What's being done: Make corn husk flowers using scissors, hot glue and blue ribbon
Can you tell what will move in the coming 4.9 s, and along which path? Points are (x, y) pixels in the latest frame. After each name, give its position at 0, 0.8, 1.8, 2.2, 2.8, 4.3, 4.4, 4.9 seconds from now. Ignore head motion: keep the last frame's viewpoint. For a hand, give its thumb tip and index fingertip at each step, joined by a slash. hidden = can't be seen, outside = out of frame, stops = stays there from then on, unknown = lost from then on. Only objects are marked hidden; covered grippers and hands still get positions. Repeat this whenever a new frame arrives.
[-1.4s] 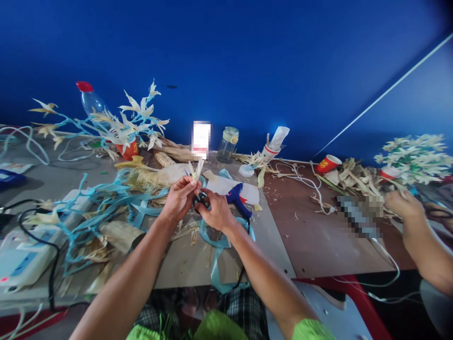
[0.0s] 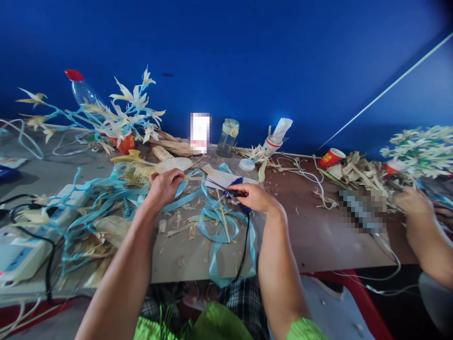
small corn husk flower: (190, 175) (192, 180) (192, 182) (192, 183) (192, 182) (193, 184) (192, 184) (194, 188)
left hand: (181, 179)/(184, 180) (185, 182)/(187, 183) (186, 185)/(186, 187) (185, 185)/(186, 187) (185, 185)/(185, 187) (188, 187)/(186, 189) stops

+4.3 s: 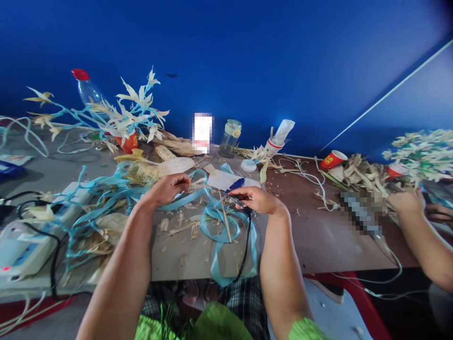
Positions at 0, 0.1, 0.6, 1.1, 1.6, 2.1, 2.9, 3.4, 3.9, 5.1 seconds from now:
small corn husk flower: (195, 183) (195, 183) (196, 187) (197, 187) (191, 172) (190, 173) (198, 167) (198, 166) (197, 166) (203, 168)
black-handled scissors: (231, 195) (231, 196) (229, 197) (229, 197) (233, 185) (229, 192) (205, 184) stops
left hand: (191, 186)/(189, 189) (190, 186)/(188, 188) (191, 188)/(189, 190) (193, 189)/(190, 190) (186, 178)/(184, 178) (182, 177)/(181, 177) (203, 177)/(198, 180) (203, 176)/(197, 178) (201, 176)/(196, 178) (206, 178)/(202, 181)
right hand: (237, 203)/(226, 195) (237, 202)/(226, 195) (234, 204)/(224, 197) (232, 204)/(222, 196) (232, 196)/(227, 186) (233, 203)/(226, 192) (200, 194)/(204, 186) (205, 195)/(204, 185) (203, 195)/(203, 186) (207, 194)/(205, 184)

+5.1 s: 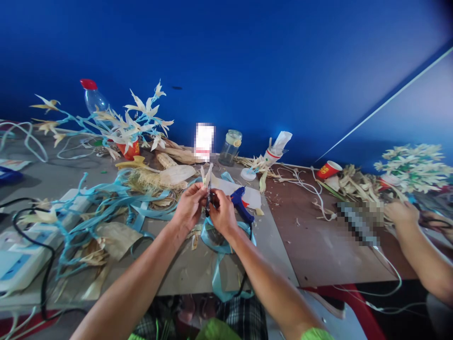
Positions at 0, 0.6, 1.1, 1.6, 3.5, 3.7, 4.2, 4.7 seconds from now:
black-handled scissors: (210, 193) (210, 193) (210, 193) (211, 193) (224, 192) (231, 189) (235, 193) (233, 195)
left hand: (209, 187)/(205, 190) (209, 187)/(204, 190) (208, 188)/(205, 191) (210, 188)/(206, 192) (207, 187)/(203, 189) (206, 187)/(200, 188) (197, 187)/(194, 186) (195, 187)/(193, 185)
right hand: (209, 203)/(207, 192) (209, 202)/(208, 193) (205, 204)/(207, 193) (206, 201)/(209, 193) (217, 194)/(220, 187) (224, 192)/(225, 184) (231, 202)/(228, 190) (231, 204)/(229, 193)

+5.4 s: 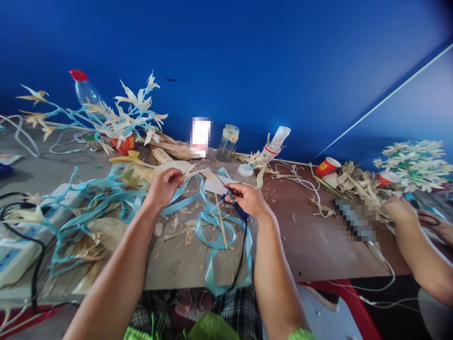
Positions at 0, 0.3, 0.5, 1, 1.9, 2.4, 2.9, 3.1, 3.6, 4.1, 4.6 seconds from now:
black-handled scissors: (228, 189) (215, 189) (209, 189) (217, 188) (224, 195) (224, 195) (223, 196) (223, 196) (216, 193) (194, 207) (193, 208)
right hand: (225, 197)/(223, 188) (212, 195)/(214, 186) (206, 196)/(208, 189) (210, 194)/(209, 185) (224, 206)/(221, 195) (225, 205)/(221, 196) (226, 204)/(221, 197) (227, 204)/(221, 198) (215, 201)/(215, 192) (197, 208)/(198, 196) (193, 208)/(194, 197)

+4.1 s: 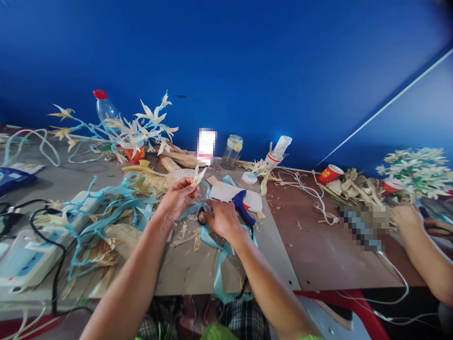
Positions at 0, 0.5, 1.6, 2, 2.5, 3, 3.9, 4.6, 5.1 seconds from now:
blue hot glue gun: (241, 203) (241, 203) (241, 203) (241, 201) (241, 194) (236, 187) (245, 188) (222, 199) (219, 199)
white paper card: (224, 192) (224, 192) (224, 192) (224, 192) (227, 184) (223, 174) (216, 194) (205, 195) (205, 195)
right hand: (205, 214)/(206, 203) (201, 214)/(202, 204) (240, 187)/(238, 185) (235, 206)/(245, 197) (239, 200)/(244, 200) (234, 197)/(237, 194) (238, 190)/(231, 189) (213, 206)/(213, 203) (213, 206)/(215, 208)

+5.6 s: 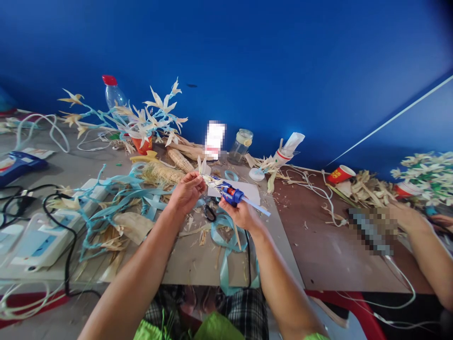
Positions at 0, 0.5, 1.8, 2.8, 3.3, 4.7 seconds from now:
small corn husk flower: (202, 168) (201, 168) (206, 172) (218, 179) (218, 178) (227, 189)
blue hot glue gun: (231, 195) (235, 193) (238, 195) (245, 190) stops
left hand: (204, 177)/(198, 177) (204, 177)/(197, 176) (208, 181)/(204, 183) (220, 186)/(216, 186) (219, 184)/(216, 185) (228, 192)/(224, 191)
right hand: (221, 201)/(223, 204) (223, 200)/(223, 203) (238, 188)/(243, 182) (220, 195)/(216, 184) (224, 193)/(220, 183) (232, 188)/(232, 192)

